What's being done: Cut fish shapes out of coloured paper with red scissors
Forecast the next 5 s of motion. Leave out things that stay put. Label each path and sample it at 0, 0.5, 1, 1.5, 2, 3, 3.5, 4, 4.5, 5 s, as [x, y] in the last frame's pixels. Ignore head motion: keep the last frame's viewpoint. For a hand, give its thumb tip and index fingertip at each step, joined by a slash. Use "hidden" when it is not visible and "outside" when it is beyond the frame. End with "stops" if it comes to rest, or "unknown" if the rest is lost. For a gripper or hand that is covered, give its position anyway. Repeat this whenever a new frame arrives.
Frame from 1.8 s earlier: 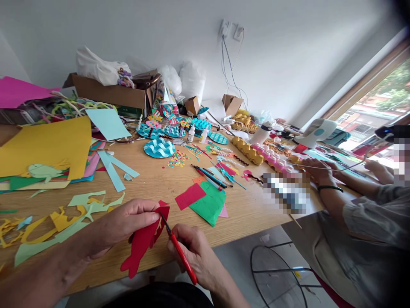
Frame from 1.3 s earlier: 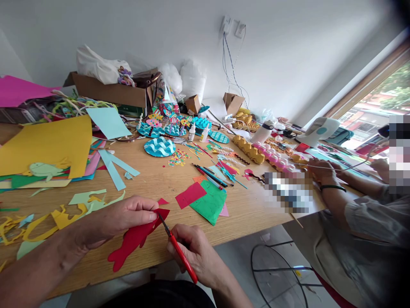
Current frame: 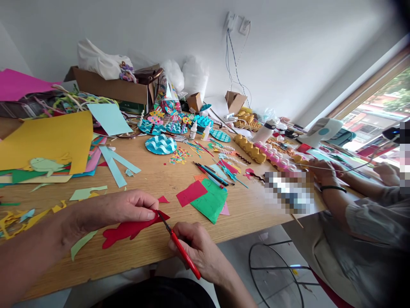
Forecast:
red scissors: [180, 246] [182, 226] [168, 239] [169, 238] [170, 238] [174, 240] [174, 240] [171, 235] [175, 204] [172, 188]
red paper fish: [131, 229] [151, 196] [130, 202] [133, 206] [132, 206] [134, 206] [132, 203] [130, 200] [119, 197] [130, 196]
left hand: [161, 216]/[143, 224] [150, 214]/[161, 216] [159, 196]/[151, 214] [163, 198]/[159, 207] [160, 199]/[157, 205] [163, 201]/[159, 211] unknown
right hand: [163, 239]/[182, 251] [170, 215]/[176, 234] [152, 225]/[160, 241] [157, 226]/[163, 240] [155, 229]/[164, 243] [159, 226]/[169, 243] [157, 229]/[171, 247] [156, 228]/[166, 244] [152, 213]/[168, 207] [146, 205]/[162, 191]

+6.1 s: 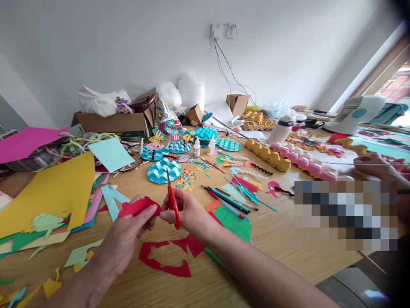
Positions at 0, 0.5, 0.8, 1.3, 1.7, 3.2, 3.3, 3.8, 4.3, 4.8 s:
red scissors: [172, 198] [183, 193] [188, 187] [182, 194] [194, 181] [188, 187] [188, 188] [181, 198] stops
red paper fish: [140, 207] [157, 212] [154, 210] [163, 214] [171, 197] [167, 204] [167, 204] [158, 220] [159, 214] [165, 206]
red paper offcut with a fish-shaped hole: [165, 258] [165, 258] [165, 258] [165, 258] [166, 258] [83, 274] stops
left hand: [158, 206]/[152, 208] [159, 210]/[157, 210] [157, 208]/[154, 207] [162, 211]/[161, 216] [149, 256]/[159, 248] [62, 281]/[65, 265] [64, 272]/[69, 258] [144, 217]/[144, 213] [163, 204]/[162, 206] [165, 199]/[166, 196]
right hand: [150, 221]/[167, 205] [166, 207]/[176, 197] [173, 198]/[181, 192] [165, 209]/[176, 197] [179, 190]/[187, 185] [174, 197]/[182, 190] [174, 197]/[181, 190] [163, 212]/[174, 200] [160, 215]/[174, 201] [160, 211]/[174, 199]

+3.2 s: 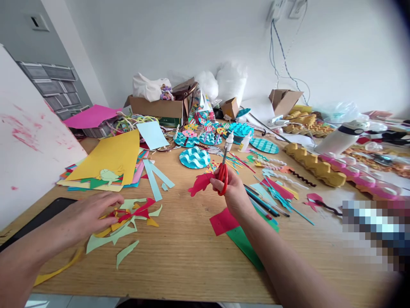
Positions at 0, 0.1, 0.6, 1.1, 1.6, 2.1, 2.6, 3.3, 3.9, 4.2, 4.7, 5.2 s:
red scissors: [223, 174] [222, 174] [216, 180] [216, 180] [214, 180] [211, 182] [210, 182] [211, 185] [210, 185] [233, 170] [250, 194] [239, 198]
red paper fish: [201, 183] [201, 183] [194, 193] [195, 188] [199, 183] [196, 181] [191, 185] [143, 159] [109, 175] stops
left hand: [121, 216]/[123, 206] [124, 210]/[126, 203] [185, 187]/[183, 185] [200, 182]/[198, 183] [202, 177]/[202, 176] [200, 175]/[199, 174] [193, 185]/[191, 184] [144, 159]/[141, 156] [106, 166]/[104, 164] [138, 169]/[139, 168] [217, 223]/[221, 218] [217, 222]/[216, 220]
right hand: [209, 178]/[215, 175] [209, 179]/[215, 175] [200, 187]/[209, 181] [199, 189]/[209, 182] [196, 187]/[208, 180] [195, 189]/[206, 182] [200, 187]/[208, 183] [201, 189]/[206, 187] [203, 188]/[206, 187] [220, 175]/[225, 172] [251, 204]/[255, 201] [239, 208]/[240, 204]

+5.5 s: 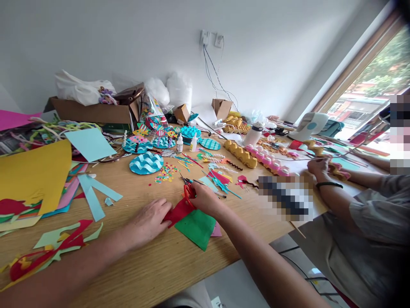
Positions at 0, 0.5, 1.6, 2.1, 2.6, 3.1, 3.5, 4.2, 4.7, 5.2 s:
red scissors: [188, 190] [192, 184] [171, 172] [165, 174] [147, 177] [148, 203] [146, 204] [132, 261] [135, 259] [137, 257]
red paper rectangle: [179, 211] [174, 197] [141, 183] [129, 190] [119, 211] [95, 196] [90, 204] [64, 206] [75, 207] [77, 206]
left hand: [169, 219]/[169, 220] [164, 196]/[167, 200] [118, 180]/[128, 187] [127, 196]/[125, 201] [127, 223]/[128, 224] [117, 209]/[112, 216] [122, 216]/[112, 239] [118, 211]/[117, 216] [121, 211]/[121, 222] [122, 210]/[123, 225]
right hand: [190, 200]/[190, 197] [187, 192]/[192, 189] [153, 178]/[165, 174] [149, 184]/[159, 177] [137, 188]/[144, 179] [121, 214]/[140, 204] [116, 217]/[138, 205] [113, 244]/[132, 262] [117, 240]/[135, 261] [121, 240]/[135, 262]

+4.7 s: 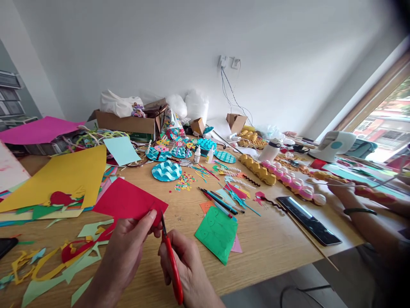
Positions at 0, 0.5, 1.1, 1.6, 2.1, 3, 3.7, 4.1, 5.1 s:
red scissors: [170, 258] [171, 256] [172, 257] [174, 259] [175, 263] [176, 267] [177, 270] [176, 271] [175, 276]
red paper rectangle: [131, 203] [132, 202] [132, 204] [136, 206] [138, 207] [141, 210] [143, 213] [143, 215] [143, 218]
left hand: [159, 212]/[159, 221] [160, 211]/[160, 224] [161, 213]/[162, 220] [162, 216]/[163, 229] [164, 219]/[165, 232] [165, 224]/[164, 234] [165, 228]/[163, 243] [164, 230]/[163, 245] [162, 228]/[158, 238]
right hand: [158, 237]/[168, 260] [161, 237]/[166, 261] [159, 240]/[169, 263] [161, 241]/[167, 265] [162, 247]/[170, 269] [162, 250]/[172, 273] [163, 255]/[172, 276] [163, 256]/[173, 279] [164, 261]/[176, 284]

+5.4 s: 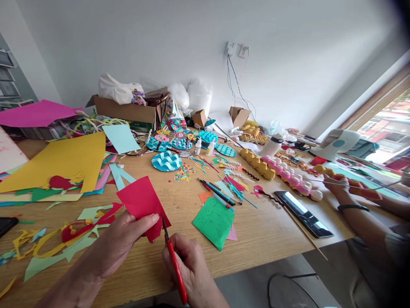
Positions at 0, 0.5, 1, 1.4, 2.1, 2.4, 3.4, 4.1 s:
red paper rectangle: [143, 204] [145, 205] [146, 206] [148, 207] [149, 209] [148, 211] stops
left hand: [162, 214]/[153, 224] [162, 214]/[153, 227] [165, 216]/[158, 229] [167, 217]/[160, 227] [169, 216]/[160, 231] [170, 216]/[162, 229] [167, 219]/[156, 235] [167, 219]/[164, 223]

